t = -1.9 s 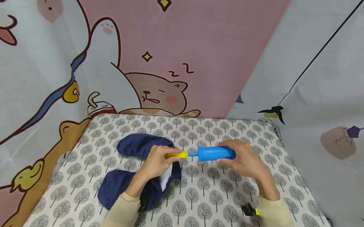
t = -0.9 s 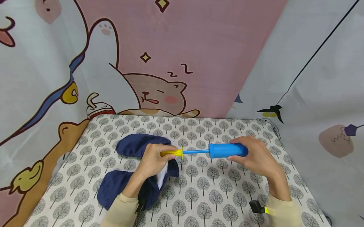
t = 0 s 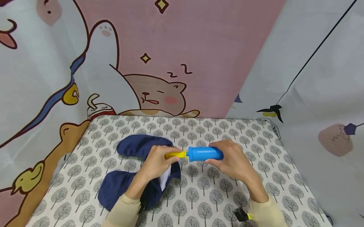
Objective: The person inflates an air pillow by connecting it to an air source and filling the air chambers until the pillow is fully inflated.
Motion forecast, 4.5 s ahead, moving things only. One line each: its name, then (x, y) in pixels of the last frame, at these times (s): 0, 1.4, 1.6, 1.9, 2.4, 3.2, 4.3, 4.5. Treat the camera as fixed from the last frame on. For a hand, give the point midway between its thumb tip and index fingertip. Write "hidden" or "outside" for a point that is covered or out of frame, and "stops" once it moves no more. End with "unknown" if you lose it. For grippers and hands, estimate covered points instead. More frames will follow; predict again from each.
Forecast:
blue hand pump with yellow nozzle: (199, 154) (216, 150) (211, 150) (202, 152) (200, 152) (232, 148) (199, 153) (204, 152)
right hand: (211, 154) (229, 150) (225, 151) (215, 153) (213, 152) (246, 149) (212, 154) (217, 153)

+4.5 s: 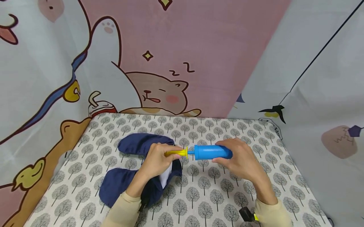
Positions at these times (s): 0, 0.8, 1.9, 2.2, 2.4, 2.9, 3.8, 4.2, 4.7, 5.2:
blue hand pump with yellow nozzle: (205, 152) (226, 150) (201, 152) (213, 150) (222, 150) (234, 150) (203, 152) (204, 152) (229, 149) (225, 150)
right hand: (219, 153) (240, 151) (213, 154) (227, 151) (236, 151) (248, 150) (215, 153) (217, 153) (244, 150) (239, 151)

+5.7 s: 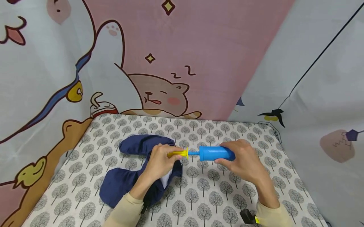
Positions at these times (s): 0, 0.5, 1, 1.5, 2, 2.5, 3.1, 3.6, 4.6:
blue hand pump with yellow nozzle: (210, 153) (203, 154) (228, 151) (228, 150) (213, 151) (200, 153) (225, 150) (226, 149) (200, 153)
right hand: (222, 154) (216, 155) (242, 152) (242, 152) (224, 152) (213, 154) (239, 151) (240, 151) (212, 154)

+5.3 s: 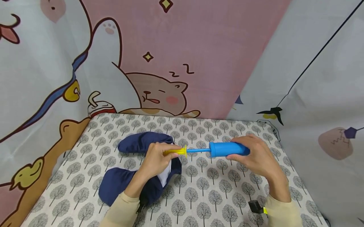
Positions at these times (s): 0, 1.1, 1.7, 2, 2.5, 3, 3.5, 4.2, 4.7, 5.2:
blue hand pump with yellow nozzle: (220, 149) (216, 151) (199, 153) (206, 152) (229, 150) (235, 149) (218, 151) (203, 152) (226, 149) (233, 148)
right hand: (233, 151) (228, 151) (211, 154) (217, 153) (243, 151) (249, 151) (230, 152) (216, 153) (239, 150) (246, 150)

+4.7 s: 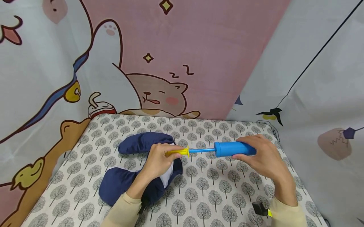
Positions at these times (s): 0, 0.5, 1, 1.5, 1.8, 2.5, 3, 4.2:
blue hand pump with yellow nozzle: (225, 149) (232, 148) (215, 150) (199, 153) (210, 151) (236, 150) (221, 151) (218, 149)
right hand: (239, 150) (246, 150) (226, 152) (210, 154) (222, 152) (249, 151) (234, 152) (231, 150)

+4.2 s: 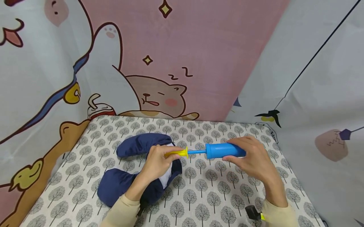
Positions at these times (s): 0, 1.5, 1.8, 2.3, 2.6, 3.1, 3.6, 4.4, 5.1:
blue hand pump with yellow nozzle: (217, 151) (201, 153) (200, 153) (223, 151) (236, 150) (217, 151) (200, 153) (229, 151) (222, 152)
right hand: (229, 151) (213, 154) (212, 154) (237, 152) (249, 151) (230, 152) (212, 154) (242, 152) (235, 153)

